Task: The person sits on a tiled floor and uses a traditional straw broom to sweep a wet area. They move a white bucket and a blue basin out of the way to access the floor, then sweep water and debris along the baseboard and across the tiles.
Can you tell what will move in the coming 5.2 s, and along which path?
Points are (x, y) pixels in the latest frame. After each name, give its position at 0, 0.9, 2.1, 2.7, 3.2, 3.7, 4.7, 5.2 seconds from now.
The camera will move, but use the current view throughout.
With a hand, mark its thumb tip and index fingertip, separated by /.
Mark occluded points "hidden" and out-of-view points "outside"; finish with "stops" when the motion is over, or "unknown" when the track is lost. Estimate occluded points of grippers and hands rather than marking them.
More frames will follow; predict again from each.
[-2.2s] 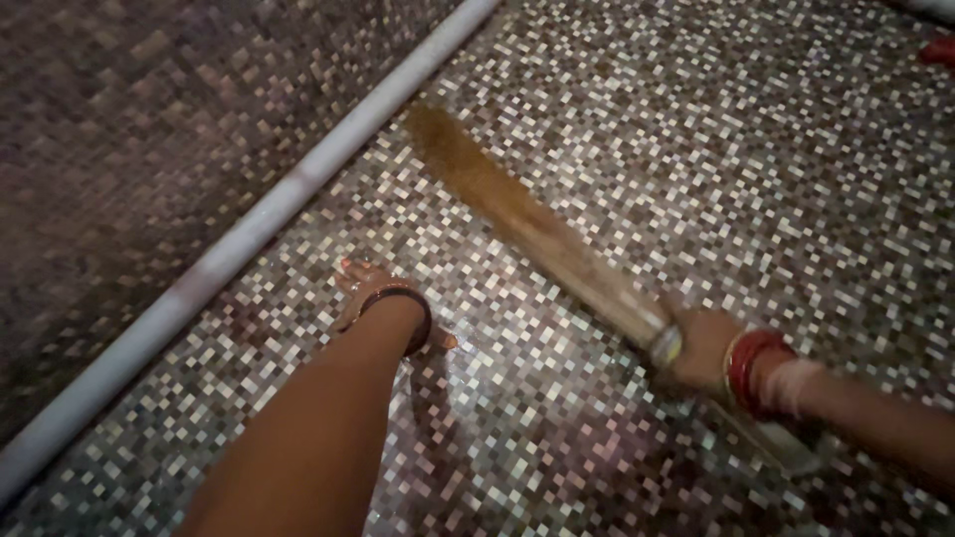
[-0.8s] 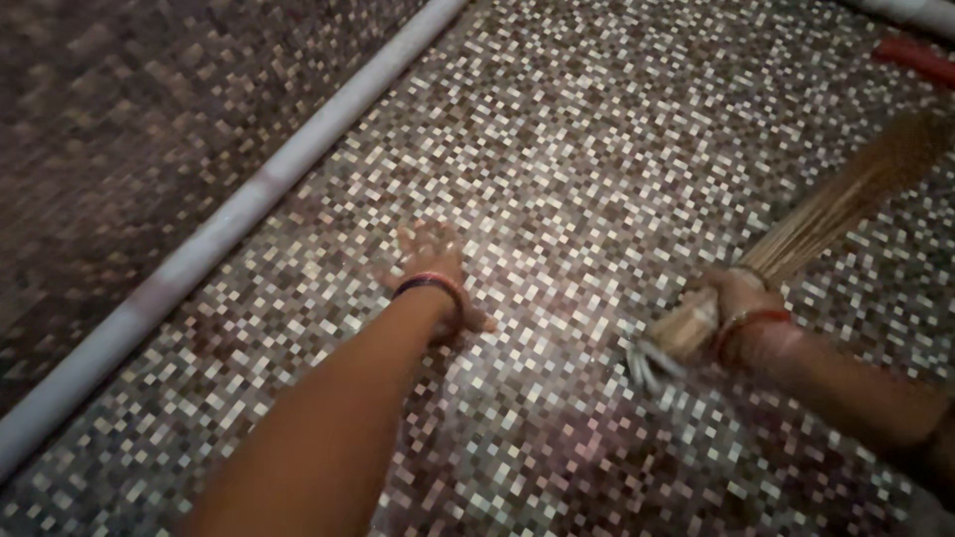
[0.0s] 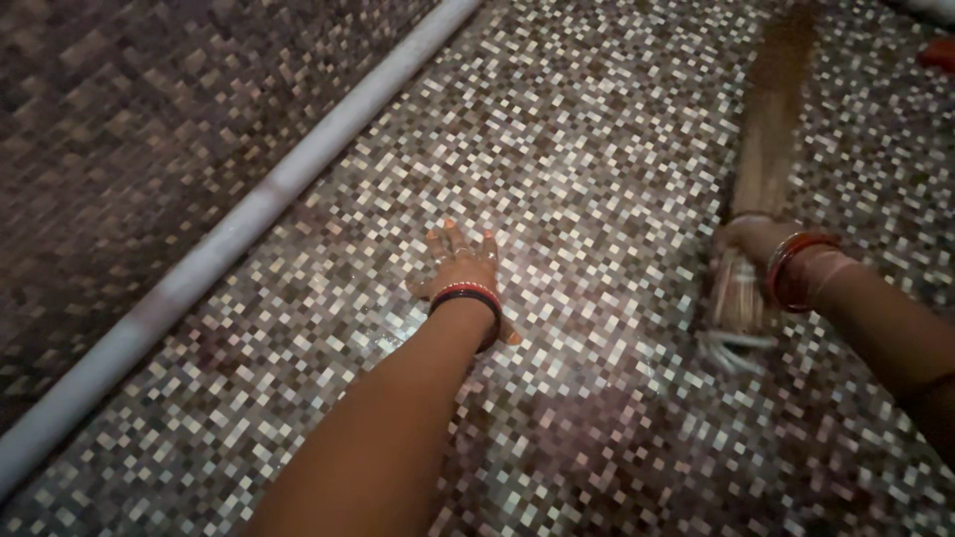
straw broom: (762, 176) (834, 44) (691, 105) (648, 83) (637, 129) (598, 270) (621, 239) (565, 329)
left hand: (520, 348)/(489, 228) (492, 312)/(479, 227) (481, 312)/(463, 239) (514, 245)/(471, 221) (523, 273)/(478, 247) (505, 294)/(472, 186) (439, 306)/(403, 213) (456, 307)/(408, 199)
right hand: (717, 246)/(720, 240) (790, 143)/(785, 134) (691, 180)/(732, 145) (729, 172)/(724, 156) (672, 208)/(686, 148) (693, 351)/(671, 264) (661, 323)/(656, 275) (689, 393)/(649, 317)

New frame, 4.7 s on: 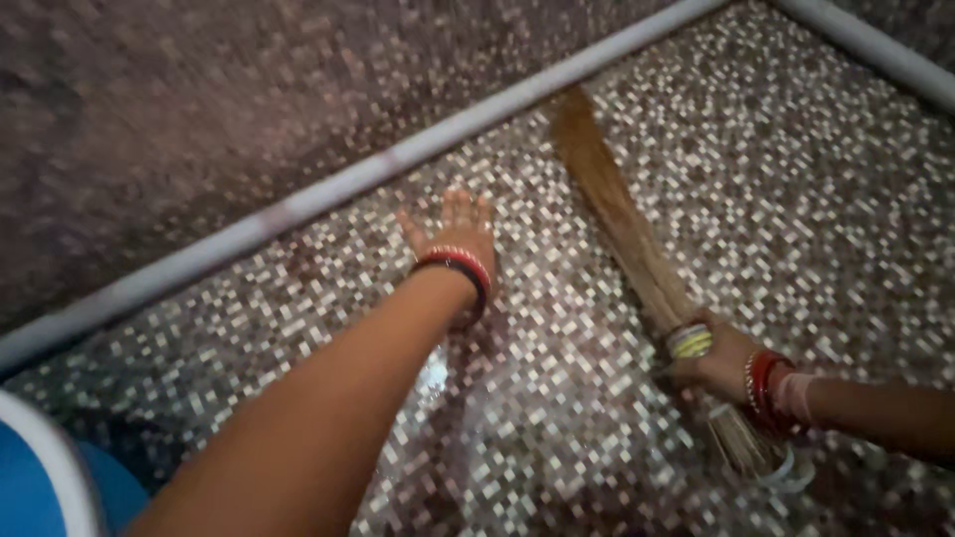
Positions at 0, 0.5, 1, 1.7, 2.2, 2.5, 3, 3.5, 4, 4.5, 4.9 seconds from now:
straw broom: (657, 286) (578, 344) (664, 271) (564, 314) (540, 325) (515, 380) (703, 307) (650, 212) (748, 214) (746, 154) (752, 137)
left hand: (480, 278)/(479, 197) (492, 280)/(486, 186) (514, 268)/(501, 182) (529, 280)/(496, 191) (490, 294)/(466, 208) (462, 316)/(465, 221) (457, 284)/(447, 206) (518, 292)/(507, 205) (538, 283)/(500, 241) (530, 286)/(494, 218) (536, 299)/(499, 233)
right hand: (667, 370)/(680, 330) (671, 437)/(659, 361) (627, 345)/(656, 304) (551, 407)/(575, 361) (535, 424)/(563, 374) (528, 494)/(547, 435) (708, 401)/(729, 368) (634, 281)/(657, 259) (660, 225)/(655, 245) (675, 167)/(663, 178) (701, 184)/(720, 187)

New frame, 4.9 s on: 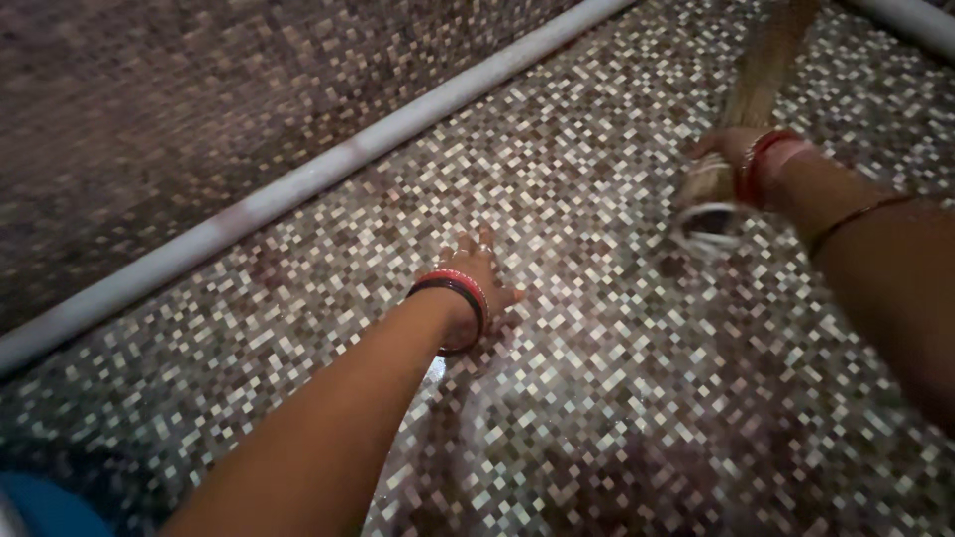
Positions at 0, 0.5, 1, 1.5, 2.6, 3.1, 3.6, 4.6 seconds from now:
straw broom: (749, 107) (655, 155) (505, 291) (582, 242) (488, 261) (616, 213) (658, 245) (618, 300)
left hand: (523, 296)/(482, 227) (529, 292)/(486, 220) (449, 299)/(432, 265) (505, 275)/(472, 304) (496, 245)/(504, 271) (510, 275)/(473, 242) (381, 250)/(389, 191) (415, 277)/(391, 192)
right hand: (695, 162)/(717, 164) (636, 223)/(666, 197) (470, 375)/(508, 332) (502, 362)/(544, 325) (496, 307)/(501, 248) (615, 255)/(641, 190) (637, 254)/(660, 252) (578, 294)/(617, 274)

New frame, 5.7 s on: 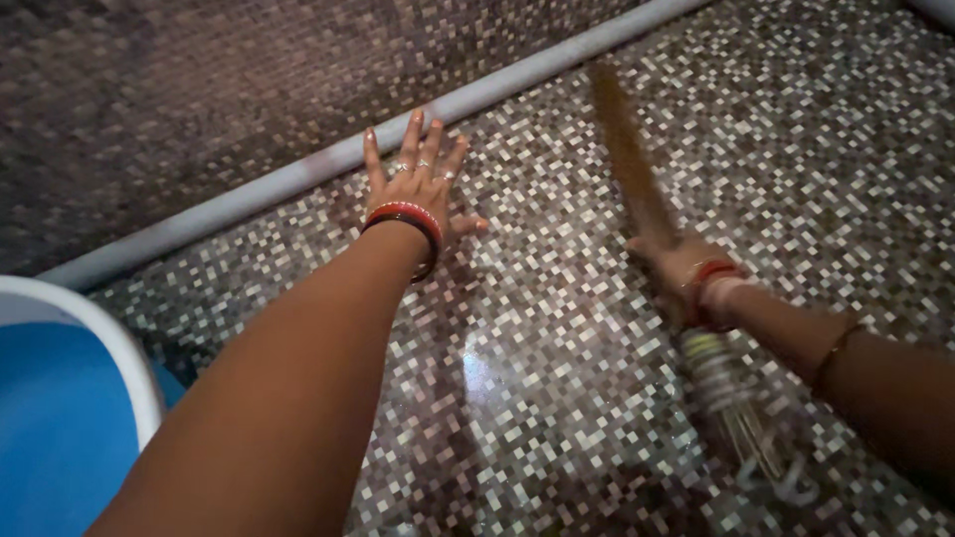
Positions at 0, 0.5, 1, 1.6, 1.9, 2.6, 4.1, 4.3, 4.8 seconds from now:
straw broom: (667, 261) (631, 301) (736, 266) (755, 245) (769, 254) (632, 268) (678, 297) (603, 313) (772, 260)
left hand: (489, 228)/(463, 137) (523, 221)/(504, 127) (514, 240)/(500, 149) (539, 251)/(534, 162) (543, 247)/(547, 154) (548, 238)/(546, 144) (560, 237)/(553, 157) (564, 235)/(559, 152) (544, 239)/(534, 159)
right hand: (634, 242)/(661, 258) (594, 305)/(627, 280) (701, 246)/(741, 264) (723, 229)/(753, 225) (736, 260)/(755, 235) (603, 266)/(630, 268) (649, 296)/(675, 272) (590, 329)/(616, 284) (730, 235)/(766, 251)

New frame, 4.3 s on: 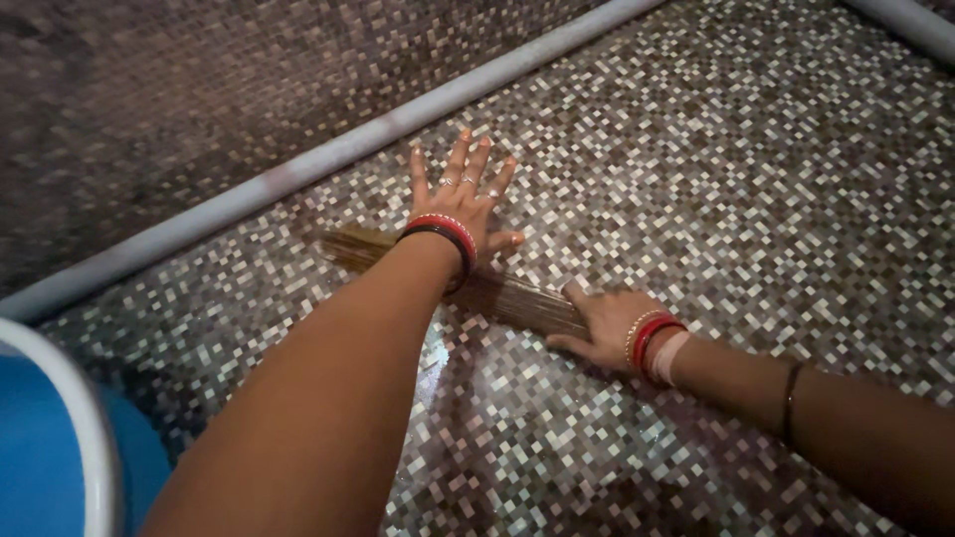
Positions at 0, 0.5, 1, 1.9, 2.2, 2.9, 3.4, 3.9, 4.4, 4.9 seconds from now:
straw broom: (567, 316) (729, 256) (538, 349) (563, 320) (761, 260) (604, 294) (623, 268) (602, 295) (604, 264) (556, 326)
left hand: (523, 241)/(513, 160) (504, 246)/(490, 168) (499, 245)/(489, 162) (467, 262)/(469, 178) (466, 263)/(470, 185) (471, 270)/(473, 198) (473, 241)/(483, 171) (477, 250)/(475, 177) (498, 242)/(489, 169) (489, 254)/(481, 180)
right hand: (554, 333)/(580, 287) (688, 234)/(725, 248) (513, 367)/(529, 324) (558, 333)/(560, 298) (724, 253)/(761, 251) (577, 303)/(605, 252) (600, 282)/(617, 262) (601, 327)/(605, 300) (585, 276)/(611, 253) (527, 327)/(555, 297)

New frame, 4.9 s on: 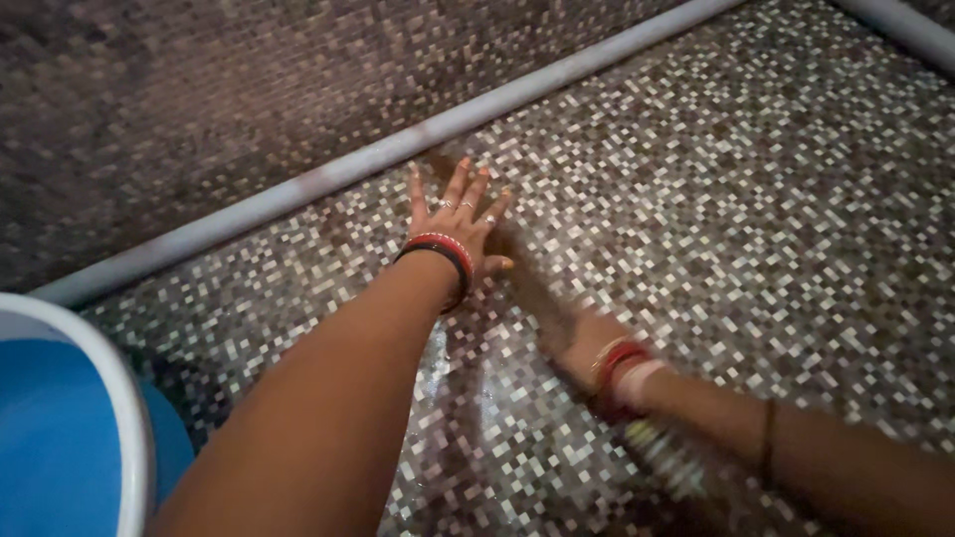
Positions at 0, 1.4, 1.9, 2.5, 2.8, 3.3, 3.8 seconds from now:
straw broom: (575, 340) (705, 279) (537, 347) (675, 295) (589, 323) (753, 298) (553, 379)
left hand: (514, 265)/(508, 193) (525, 258)/(521, 185) (529, 257)/(524, 188) (512, 254)/(505, 187) (526, 256)/(520, 189) (480, 263)/(471, 200) (503, 271)/(497, 198)
right hand: (546, 340)/(574, 310) (665, 275)/(687, 265) (526, 364)/(541, 310) (636, 276)/(676, 265) (558, 326)/(593, 292) (708, 286)/(759, 271) (536, 396)/(557, 351)

